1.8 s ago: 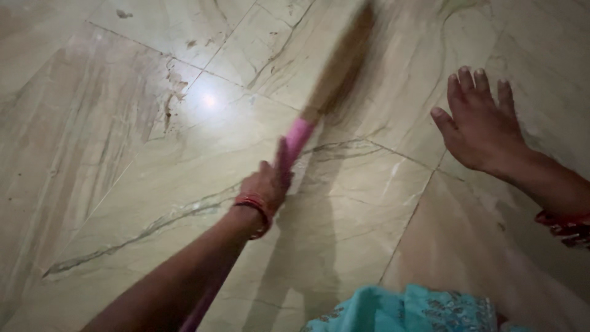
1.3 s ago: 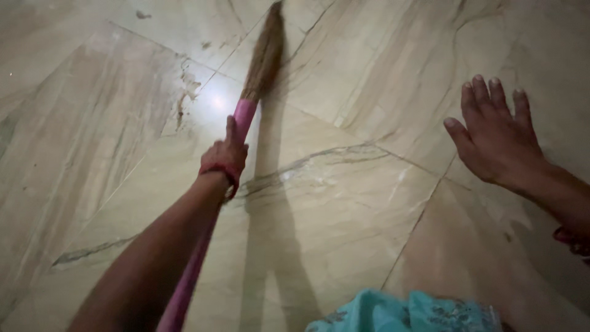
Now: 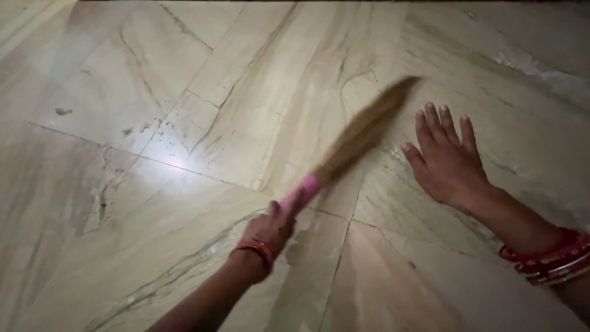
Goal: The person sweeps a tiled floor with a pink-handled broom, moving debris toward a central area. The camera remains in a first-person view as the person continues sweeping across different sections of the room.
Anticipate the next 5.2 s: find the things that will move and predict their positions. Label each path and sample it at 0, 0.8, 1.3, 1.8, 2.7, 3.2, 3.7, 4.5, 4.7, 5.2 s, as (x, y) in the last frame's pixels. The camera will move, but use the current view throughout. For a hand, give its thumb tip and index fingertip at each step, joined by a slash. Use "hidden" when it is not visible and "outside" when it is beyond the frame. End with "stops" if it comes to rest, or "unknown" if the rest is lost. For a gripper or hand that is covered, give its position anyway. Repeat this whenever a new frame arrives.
pink-handled grass broom: (310, 185) (342, 176) (309, 128) (390, 129) (396, 106) (489, 119) (326, 93) (293, 103) (376, 125) (274, 98)
left hand: (291, 223)/(295, 192) (316, 213)/(320, 188) (294, 171)/(286, 155) (362, 154)/(372, 134) (389, 127)/(374, 126) (469, 146)/(465, 126) (328, 130)/(312, 109) (283, 141)/(278, 114) (348, 155)/(356, 127) (266, 126)/(263, 100)
right hand: (408, 148)/(423, 112) (401, 104)/(423, 67) (406, 110)/(422, 78) (452, 104)/(473, 68) (550, 96)/(585, 63) (542, 100)/(581, 59) (498, 112)/(521, 81) (437, 111)/(455, 83) (417, 113)/(435, 81) (403, 107)/(421, 78)

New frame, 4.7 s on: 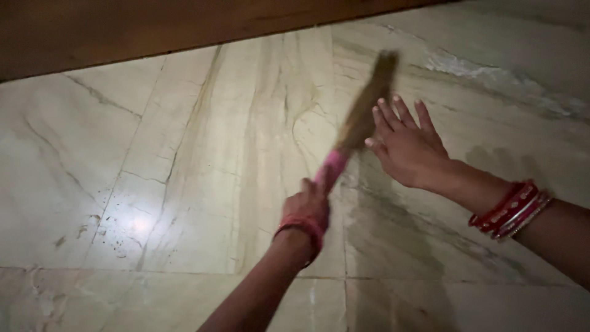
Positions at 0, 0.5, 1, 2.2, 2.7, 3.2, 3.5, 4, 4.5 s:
pink-handled grass broom: (336, 161) (221, 160) (323, 141) (266, 116) (284, 123) (224, 159) (223, 177) (223, 204) (138, 249)
left hand: (317, 200)/(316, 168) (221, 193)/(210, 164) (312, 173)/(309, 150) (277, 137)/(263, 128) (284, 148)/(271, 131) (236, 184)/(213, 169) (231, 205)/(207, 190) (227, 237)/(200, 216) (159, 280)/(124, 269)
right hand: (372, 144)/(379, 108) (357, 142)/(365, 108) (389, 127)/(398, 92) (435, 81)/(448, 45) (325, 106)/(328, 75) (296, 112)/(297, 84) (283, 125)/(281, 97) (292, 132)/(289, 104) (268, 154)/(262, 124)

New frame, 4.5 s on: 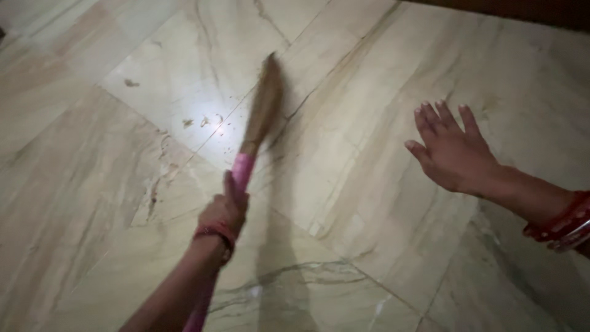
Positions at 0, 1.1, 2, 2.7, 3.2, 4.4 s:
pink-handled grass broom: (244, 162) (202, 257) (137, 238) (196, 196) (200, 168) (256, 132)
left hand: (248, 198)/(227, 172) (187, 294)/(175, 284) (140, 284)/(128, 252) (196, 238)/(191, 208) (202, 207)/(194, 185) (251, 164)/(246, 133)
right hand: (412, 144)/(421, 109) (341, 158)/(346, 125) (331, 162)/(332, 126) (318, 159)/(322, 124) (323, 157)/(332, 124) (388, 104)/(405, 71)

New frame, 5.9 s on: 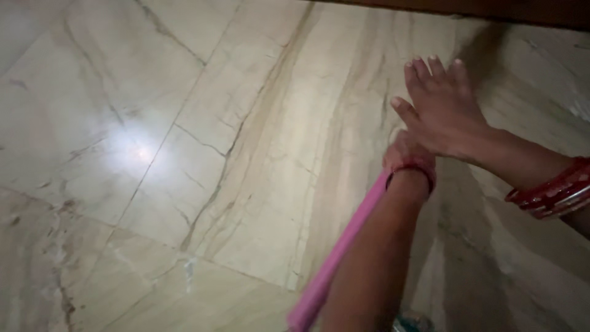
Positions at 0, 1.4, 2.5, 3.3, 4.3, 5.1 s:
pink-handled grass broom: (385, 180) (118, 191) outside outside outside outside
left hand: (430, 140)/(409, 133) (141, 218)/(111, 198) outside outside outside outside
right hand: (396, 102)/(410, 63) (243, 132)/(244, 92) (166, 190)/(154, 150) (122, 264)/(93, 225) (123, 264)/(97, 224) (136, 252)/(120, 211)

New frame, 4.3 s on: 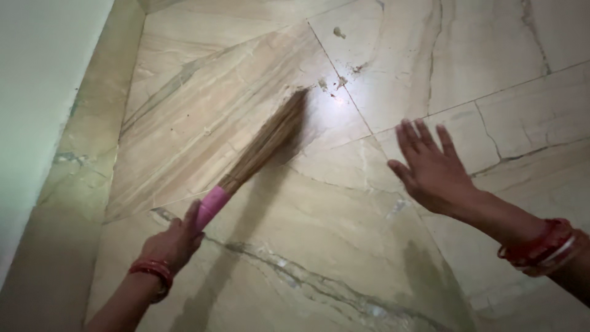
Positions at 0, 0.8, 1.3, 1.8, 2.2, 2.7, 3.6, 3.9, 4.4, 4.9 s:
pink-handled grass broom: (217, 197) (275, 196) (275, 148) (297, 182) (288, 191) (137, 240) (212, 184) (205, 175) (268, 154) (253, 158)
left hand: (200, 238)/(194, 204) (258, 232)/(257, 199) (263, 183)/(263, 152) (277, 211)/(286, 182) (268, 224)/(272, 189) (160, 272)/(127, 259) (233, 196)/(222, 202) (229, 189)/(208, 191) (288, 168)/(266, 171) (272, 175)/(250, 173)
right hand: (392, 163)/(401, 126) (402, 163)/(415, 130) (410, 162)/(423, 131) (406, 167)/(416, 134) (378, 159)/(388, 126) (308, 150)/(312, 117) (354, 144)/(359, 112) (359, 143)/(363, 111) (366, 138)/(369, 105) (373, 134)/(377, 99)

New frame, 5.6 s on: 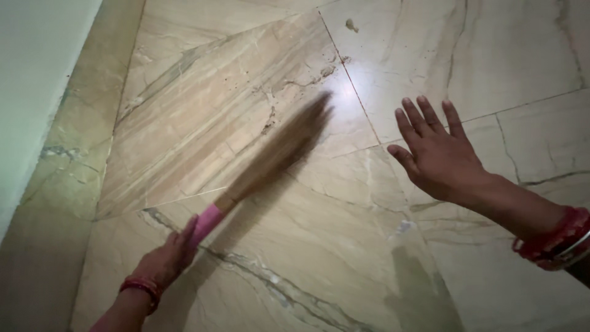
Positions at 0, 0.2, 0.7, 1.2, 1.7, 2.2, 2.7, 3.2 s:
pink-handled grass broom: (211, 215) (211, 205) (206, 161) (209, 167) (278, 177) (263, 120) (314, 124) (358, 134)
left hand: (191, 251)/(195, 217) (184, 235)/(197, 207) (196, 199)/(189, 166) (194, 196)/(192, 167) (245, 199)/(266, 172) (237, 151)/(248, 120) (281, 139)/(304, 119) (320, 155)/(344, 128)
right hand: (394, 149)/(401, 111) (396, 151)/(403, 112) (404, 154)/(411, 113) (395, 157)/(401, 118) (403, 148)/(415, 109) (418, 148)/(435, 107) (459, 124)/(479, 86) (499, 112)/(519, 71)

